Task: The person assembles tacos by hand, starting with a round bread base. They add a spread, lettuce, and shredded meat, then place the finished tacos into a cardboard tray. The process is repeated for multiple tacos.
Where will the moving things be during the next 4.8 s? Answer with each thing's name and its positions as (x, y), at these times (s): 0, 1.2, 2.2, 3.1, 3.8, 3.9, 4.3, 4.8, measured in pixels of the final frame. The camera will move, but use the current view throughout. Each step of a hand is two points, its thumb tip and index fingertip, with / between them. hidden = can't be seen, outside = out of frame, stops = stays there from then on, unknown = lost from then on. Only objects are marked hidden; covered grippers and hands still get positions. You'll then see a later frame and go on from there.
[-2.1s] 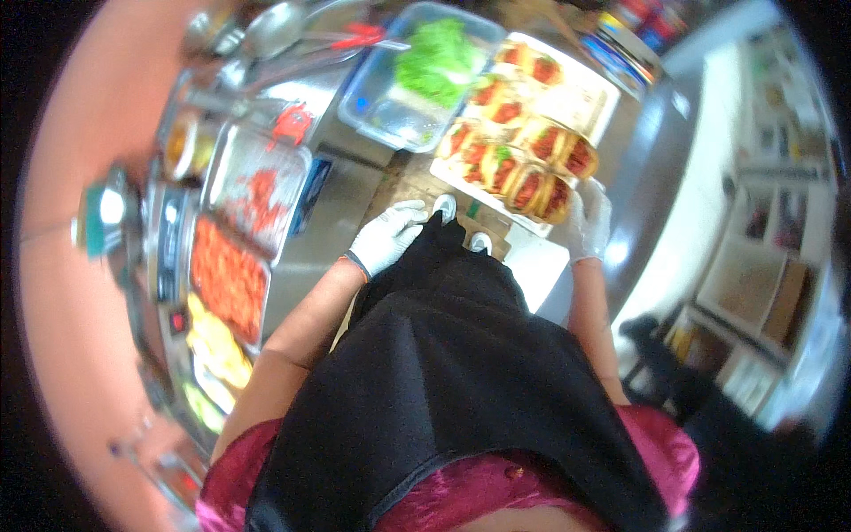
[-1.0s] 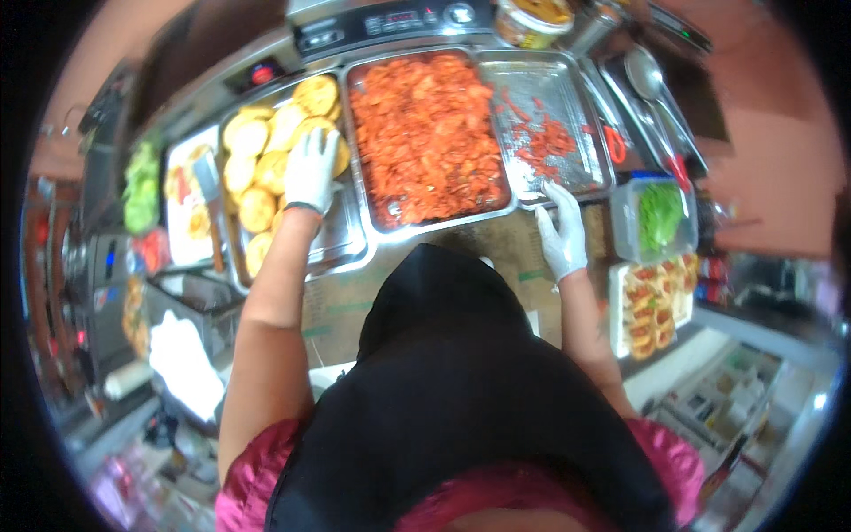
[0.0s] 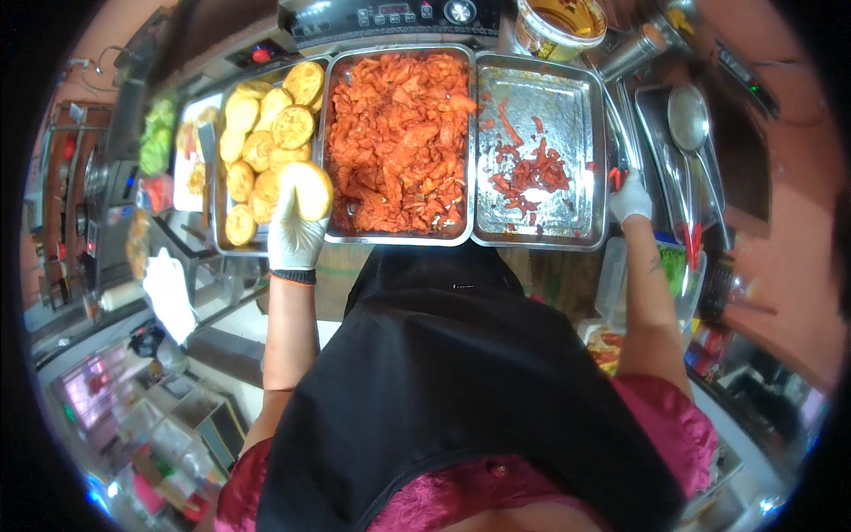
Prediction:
round flatbread bun: (307, 190) (371, 149) (400, 159) (407, 140) (412, 167) (405, 169) (404, 178) (404, 168)
red-handled scissors: (617, 174) (460, 242) (463, 224) (475, 213) (480, 231) (485, 231) (477, 238) (480, 238)
left hand: (285, 185)/(296, 169) (393, 145)/(402, 115) (426, 174)/(444, 135) (410, 138)/(443, 105) (436, 172)/(443, 140) (431, 171)/(439, 141) (420, 171)/(438, 150) (428, 169)/(439, 146)
right hand: (616, 189)/(630, 171) (472, 249)/(462, 255) (455, 214)/(447, 234) (476, 212)/(466, 233) (466, 223)/(465, 244) (475, 235)/(472, 250) (465, 240)/(470, 257) (465, 243)/(465, 245)

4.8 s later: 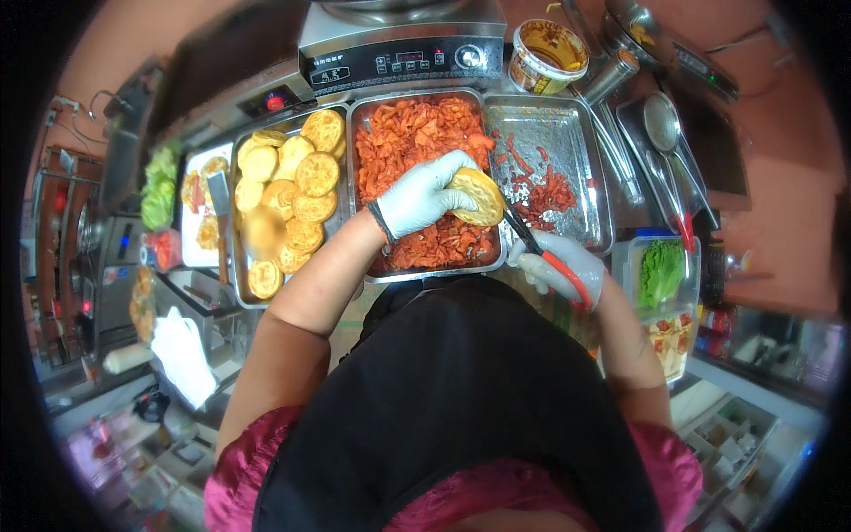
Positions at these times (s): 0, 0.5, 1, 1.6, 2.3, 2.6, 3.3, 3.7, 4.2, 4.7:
round flatbread bun: (475, 197) (465, 192) (433, 188) (463, 170) (459, 171) (472, 190) (512, 131) (500, 111) (507, 102) (492, 127)
red-handled scissors: (539, 250) (555, 237) (611, 184) (624, 183) stops
orange sauce brush: hidden hidden hidden hidden hidden hidden (557, 61) (577, 59) (556, 104) (541, 124)
left hand: (473, 201)/(480, 179) (468, 197)/(463, 173) (424, 184)/(426, 167) (451, 176)/(434, 165) (410, 147)/(461, 153) (445, 143)/(493, 159) (467, 95)/(515, 106) (458, 86)/(498, 91) (465, 78)/(504, 76) (460, 96)/(496, 100)
right hand: (519, 260)/(515, 263) (536, 241)/(541, 257) (614, 188)/(623, 176) (481, 179)/(475, 169) (464, 197)/(468, 167) (482, 215)/(474, 190) (552, 64)/(552, 63) (585, 48)/(577, 49) (577, 114)/(574, 99) (564, 135)/(561, 116)

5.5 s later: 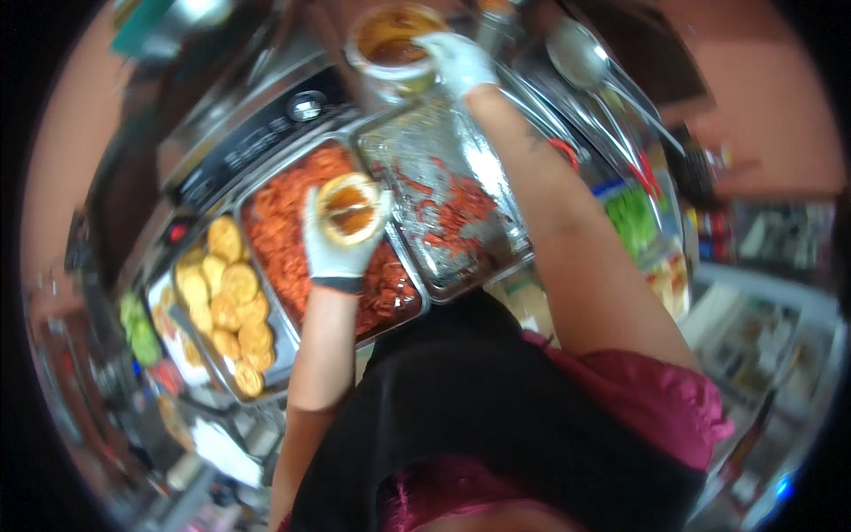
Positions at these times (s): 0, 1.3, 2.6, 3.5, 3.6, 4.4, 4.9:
round flatbread bun: (350, 209) (477, 237) (478, 241) (414, 224) (408, 222) (348, 265) (374, 225)
lettuce leaf: hidden (614, 259) (536, 201) (415, 219) (409, 221) (345, 266) (374, 224)
handful of shredded red meat: (456, 209) (456, 209) (456, 209) (456, 209) (456, 209) (456, 209) (429, 198)
left hand: (316, 192)/(348, 178) (471, 183)/(501, 198) (466, 188)/(513, 202) (378, 196)/(426, 190) (369, 196)/(414, 188) (300, 249)/(346, 225) (333, 216)/(368, 190)
right hand: (428, 46)/(416, 41) (615, 251)/(609, 246) (553, 203)/(542, 193) (419, 279)/(415, 236) (428, 270)/(422, 233) (408, 211)/(401, 199) (420, 159)/(423, 153)

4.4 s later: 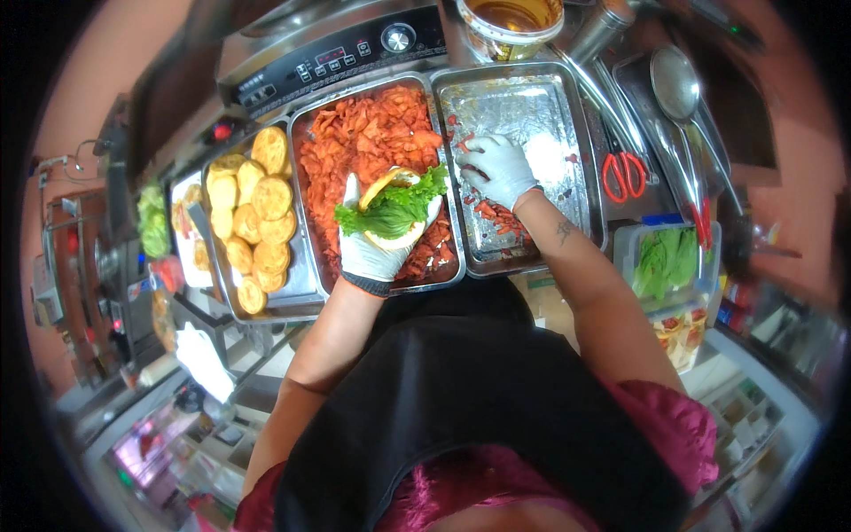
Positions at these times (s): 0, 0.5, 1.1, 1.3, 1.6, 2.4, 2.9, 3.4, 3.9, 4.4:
round flatbread bun: (394, 209) (433, 176) (472, 173) (475, 176) (468, 177) (471, 181) (398, 195) (379, 208) (378, 200) (399, 198)
lettuce leaf: (391, 209) (433, 175) (448, 179) (451, 181) (440, 182) (463, 186) (394, 195) (379, 209) (378, 202) (395, 199)
handful of shredded red meat: (500, 210) (504, 167) (480, 175) (480, 177) (459, 181) (473, 175) (401, 192) (379, 204) (379, 196) (398, 194)
pinch of red meat scraps: hidden hidden hidden hidden hidden hidden hidden hidden (498, 210) (519, 216)
left hand: (349, 177)/(405, 168) (393, 155)/(437, 140) (434, 144)/(481, 132) (438, 145)/(483, 132) (434, 151)/(472, 141) (436, 149)/(479, 144) (362, 175)/(403, 158) (342, 193)/(379, 172) (335, 183)/(377, 161) (353, 176)/(405, 155)
right hand: (468, 175)/(464, 160) (503, 126)/(509, 121) (514, 156)/(514, 153) (511, 151)/(511, 148) (462, 195)/(463, 184) (490, 220)/(471, 206) (548, 159)/(550, 148) (465, 171)/(462, 166) (499, 235)/(508, 187) (522, 205)/(527, 194)

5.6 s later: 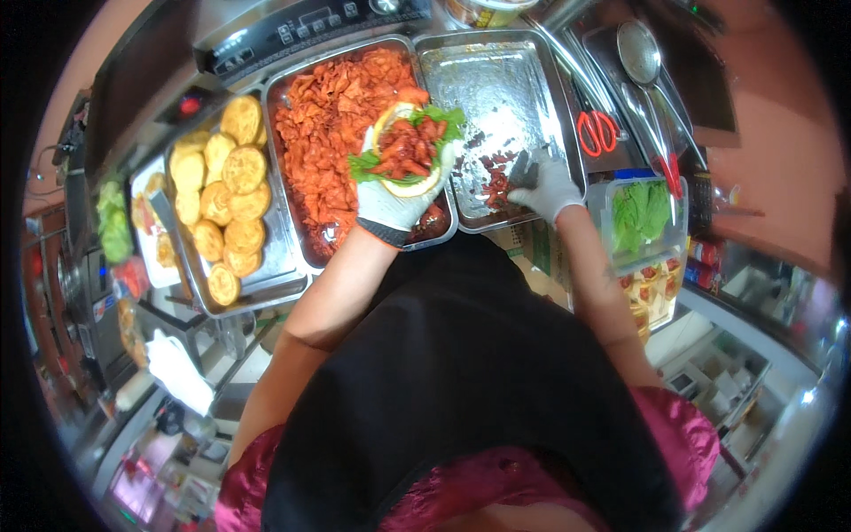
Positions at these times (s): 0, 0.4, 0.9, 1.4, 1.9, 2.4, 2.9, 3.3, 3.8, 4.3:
round flatbread bun: (406, 150) (387, 154) (380, 154) (373, 153) (437, 138) (526, 153) (528, 160) (513, 159) (469, 155) (372, 208)
lettuce leaf: (404, 150) (387, 154) (380, 154) (377, 148) (439, 136) (530, 150) (530, 156) (515, 154) (471, 153) (372, 206)
handful of shredded red meat: (408, 146) (389, 151) (384, 151) (378, 151) (439, 139) (528, 152) (529, 159) (514, 158) (472, 156) (375, 206)
pinch of red meat scraps: (503, 184) (493, 173) (488, 171) (531, 171) (634, 323) (631, 312) (631, 312) (631, 312) hidden hidden
left hand: (371, 130)/(411, 112) (353, 137)/(394, 116) (355, 139)/(383, 120) (366, 130)/(400, 125) (434, 123)/(461, 126) (530, 130)/(548, 141) (528, 138)/(547, 147) (514, 133)/(534, 141) (462, 140)/(488, 133) (347, 204)/(376, 173)
right hand: (514, 193)/(533, 149) (488, 189)/(498, 157) (489, 176)/(491, 167) (525, 170)/(522, 163) (632, 318)/(633, 316) (638, 314)/(635, 305) (647, 317)/(643, 311) (641, 320)/(634, 316) (644, 294)/(640, 285) (498, 181)/(498, 154)

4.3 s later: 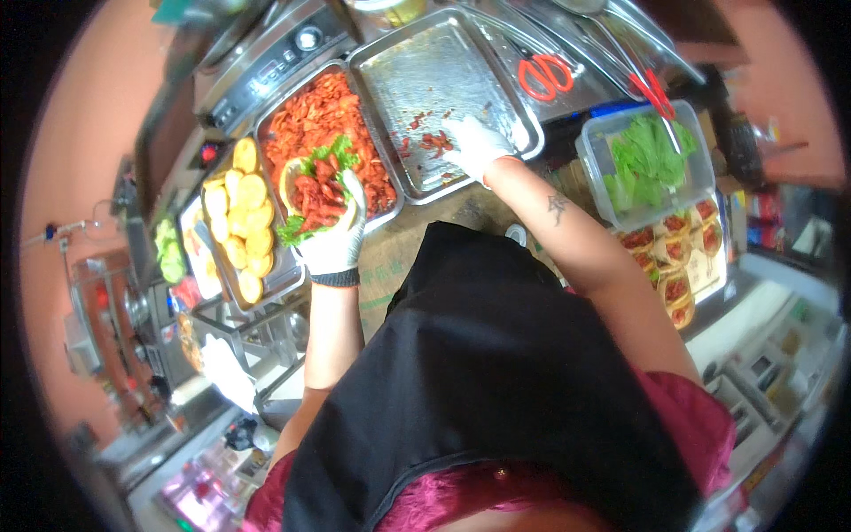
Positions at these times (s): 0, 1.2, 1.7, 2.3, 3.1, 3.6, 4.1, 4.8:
round flatbread bun: (316, 194) (335, 179) (383, 166) (474, 167) (614, 208) (700, 311) (696, 336) (695, 354)
lettuce leaf: (316, 193) (335, 180) (377, 172) (457, 160) (615, 179) (717, 298) (711, 323) (710, 344)
handful of shredded red meat: (319, 193) (337, 178) (383, 169) (470, 158) (616, 211) (708, 322) (701, 347) hidden
left hand: (293, 193)/(316, 167) (303, 177)/(322, 152) (342, 150)/(372, 127) (435, 135)/(466, 123) (618, 167)/(636, 187) (706, 252)/(699, 253) (688, 272)/(690, 267) (706, 279)/(707, 277)
right hand: (452, 153)/(447, 128) (369, 153)/(353, 128) (362, 156)/(341, 121) (461, 174)/(454, 132) (589, 238)/(627, 182) (703, 314)/(713, 309) (700, 338)/(706, 332) (699, 357)/(704, 353)

